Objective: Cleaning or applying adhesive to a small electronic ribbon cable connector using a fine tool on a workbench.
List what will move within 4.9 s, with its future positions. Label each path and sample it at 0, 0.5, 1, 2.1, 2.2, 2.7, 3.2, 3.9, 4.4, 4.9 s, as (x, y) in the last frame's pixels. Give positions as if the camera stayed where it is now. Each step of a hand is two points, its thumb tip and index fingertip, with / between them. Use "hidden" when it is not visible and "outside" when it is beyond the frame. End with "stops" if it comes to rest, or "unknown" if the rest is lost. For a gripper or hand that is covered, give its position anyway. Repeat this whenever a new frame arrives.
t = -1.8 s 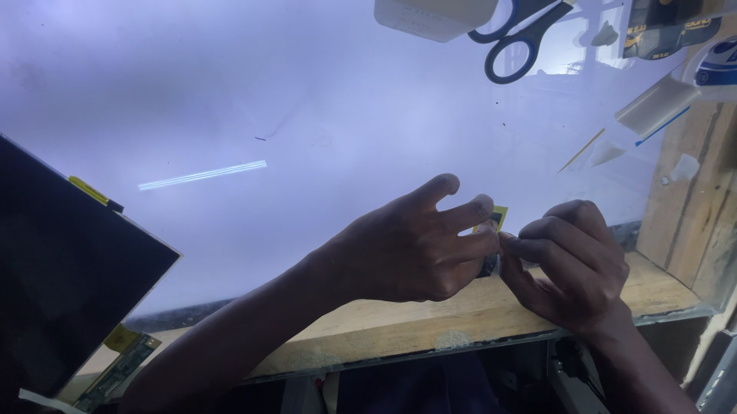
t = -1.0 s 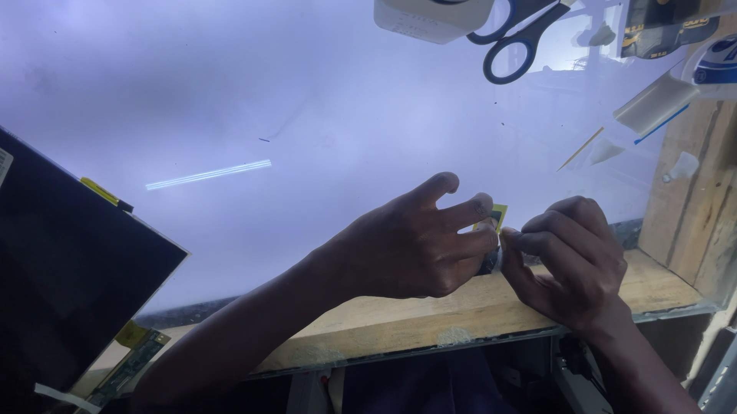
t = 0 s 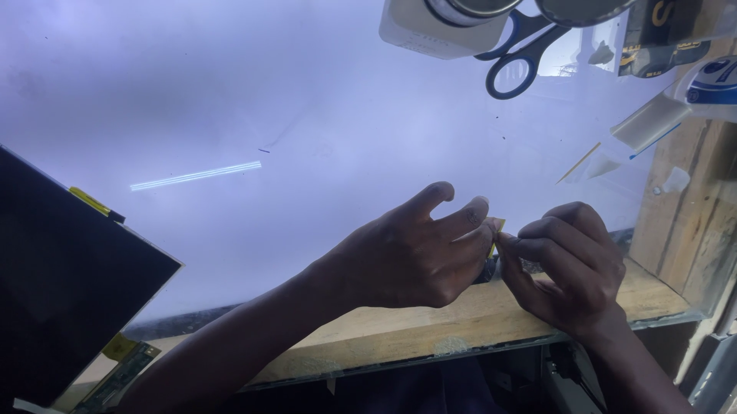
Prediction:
small yellow ribbon cable connector: (494, 232) (493, 230) (497, 230) (493, 245) (491, 248) (488, 254) (491, 256) (489, 234) stops
tiny cotton wad: (499, 236) (498, 232) (500, 229) (590, 222) (586, 130) hidden hidden (501, 231) (499, 228) (509, 227)
left hand: (486, 235)/(479, 239) (483, 232)/(475, 239) (485, 229)/(478, 235) (480, 242)/(481, 250) (474, 244)/(467, 255) (462, 236)/(458, 259) (470, 241)/(460, 262) (470, 229)/(450, 256) (474, 231)/(455, 253) (471, 232)/(460, 252)
right hand: (496, 230)/(511, 252) (496, 225)/(511, 247) (497, 222)/(513, 246) (612, 191)/(634, 249) (624, 84)/(632, 155) outside outside (500, 223)/(515, 245) (500, 222)/(516, 242) (513, 218)/(526, 243)

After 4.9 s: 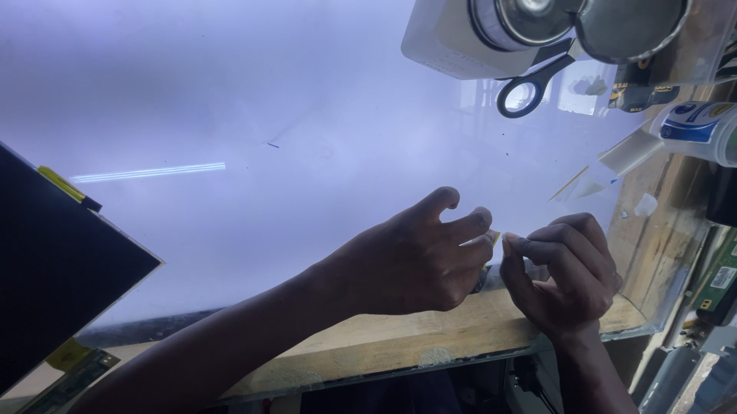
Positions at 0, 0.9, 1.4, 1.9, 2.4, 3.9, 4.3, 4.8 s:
left hand: (476, 238)/(463, 258) (478, 238)/(461, 255) (482, 240)/(475, 247) (481, 240)/(475, 247) (484, 244)/(480, 247) (488, 246)/(487, 245) (488, 243)/(475, 253) (488, 246)/(486, 249)
right hand: (509, 229)/(521, 252) (505, 231)/(516, 257) (507, 236)/(515, 264) (511, 237)/(517, 266) (518, 236)/(524, 266) (513, 237)/(520, 263) (505, 231)/(518, 258) (508, 235)/(518, 268)

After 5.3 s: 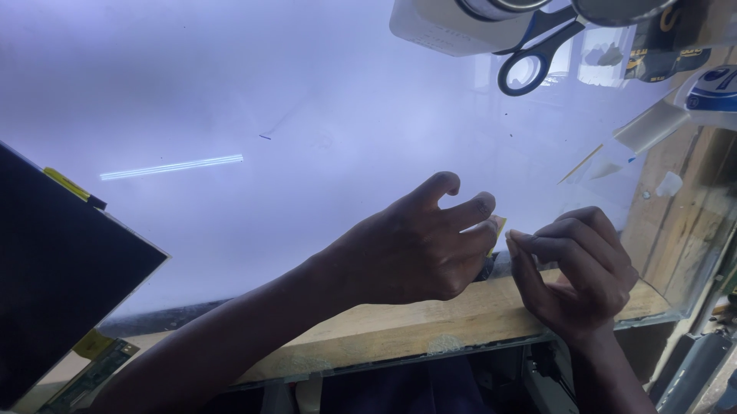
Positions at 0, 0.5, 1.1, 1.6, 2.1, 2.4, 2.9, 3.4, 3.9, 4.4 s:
tiny cotton wad: (509, 233) (511, 242) (494, 248) (494, 251) (490, 254) (495, 257) (489, 258) (513, 260) (515, 256) (503, 261)
left hand: (483, 228)/(485, 230) (485, 229)/(487, 230) (490, 238)/(466, 246) (488, 232)/(463, 248) (485, 231)/(467, 245) (487, 235)/(476, 237) (484, 231)/(468, 245) (485, 228)/(465, 248) (482, 231)/(456, 261) (477, 229)/(444, 268)
right hand: (511, 225)/(523, 246) (516, 233)/(519, 255) (497, 239)/(504, 261) (496, 244)/(501, 263) (496, 246)/(497, 263) (502, 248)/(505, 271) (493, 251)/(500, 272) (519, 250)/(528, 274) (519, 248)/(528, 272) (508, 250)/(514, 271)

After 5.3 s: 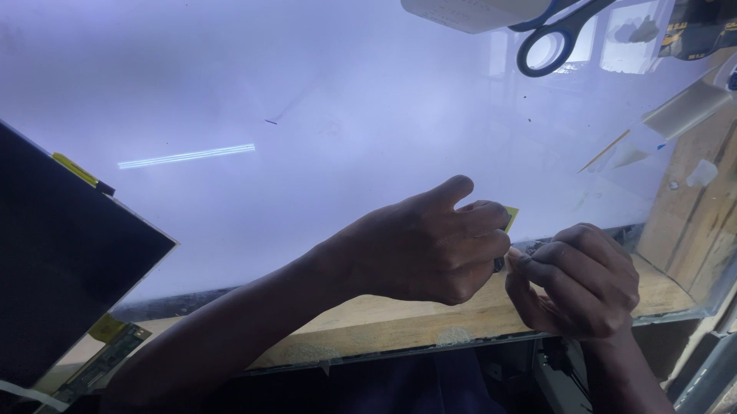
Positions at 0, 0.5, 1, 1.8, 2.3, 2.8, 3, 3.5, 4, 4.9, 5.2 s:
tiny cotton wad: (511, 252) (508, 251) (511, 252) (516, 240) (516, 234) (550, 224) (513, 225) (518, 224) (521, 219) (529, 211) (578, 226)
left hand: (482, 219)/(445, 268) (478, 218)/(443, 266) (482, 216)/(446, 264) (498, 228)/(463, 257) (500, 231)/(477, 253) (489, 228)/(459, 260) (490, 226)/(462, 253) (493, 227)/(467, 251) (495, 226)/(464, 253) (493, 223)/(459, 254) (489, 225)/(455, 258)
right hand: (517, 241)/(523, 274) (514, 243)/(520, 271) (518, 243)/(521, 272) (520, 231)/(526, 261) (519, 228)/(524, 251) (550, 218)/(564, 237) (512, 221)/(521, 241) (524, 217)/(528, 246) (530, 212)/(534, 245) (537, 203)/(539, 233) (582, 220)/(596, 235)

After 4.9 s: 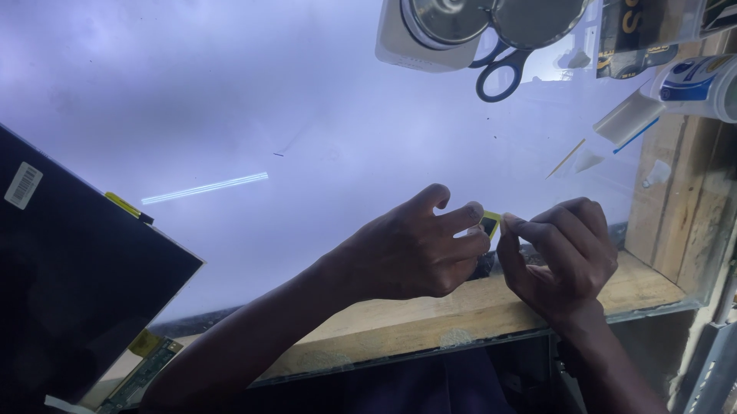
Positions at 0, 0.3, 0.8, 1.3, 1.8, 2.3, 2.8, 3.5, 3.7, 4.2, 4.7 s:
small yellow ribbon cable connector: (489, 224) (489, 228) (483, 236) (483, 239) (485, 225) (486, 224) (489, 225) (486, 225) (486, 225) (488, 227) (498, 223)
tiny cotton wad: (504, 216) (538, 225) outside (506, 33) (493, 250) (491, 260) (503, 253) (492, 255) (489, 255) (491, 255) (499, 252)
left hand: (471, 228)/(445, 257) (469, 231)/(443, 262) (460, 234)/(434, 269) (461, 238)/(431, 276) (465, 230)/(437, 265) (468, 226)/(438, 263) (472, 233)/(452, 259) (463, 223)/(431, 271) (464, 225)/(433, 270) (460, 225)/(433, 270) (479, 235)/(463, 253)
right hand: (511, 209)/(515, 235) (541, 220)/(554, 231) outside/(501, 18) (522, 1)/(537, 43) (490, 244)/(503, 260) (497, 248)/(503, 271) (506, 245)/(510, 262) (497, 247)/(502, 269) (494, 248)/(498, 269) (495, 245)/(501, 268) (503, 244)/(508, 264)

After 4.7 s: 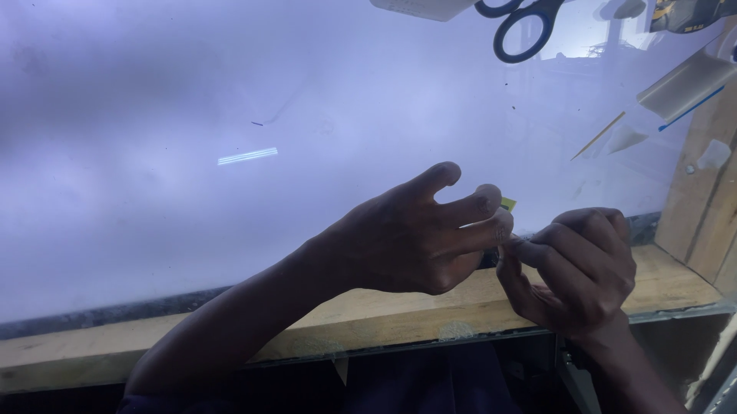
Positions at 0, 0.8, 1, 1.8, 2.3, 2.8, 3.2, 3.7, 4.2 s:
tiny cotton wad: (507, 240) (511, 233) (507, 231) (509, 231) (508, 227) (509, 222) (513, 223) (526, 215) (528, 214)
right hand: (511, 231)/(516, 254) (520, 225)/(524, 248) (516, 224)/(515, 245) (515, 224)/(517, 243) (514, 223)/(516, 242) (510, 215)/(522, 234) (522, 216)/(523, 238) (536, 207)/(538, 237) (534, 206)/(541, 236)

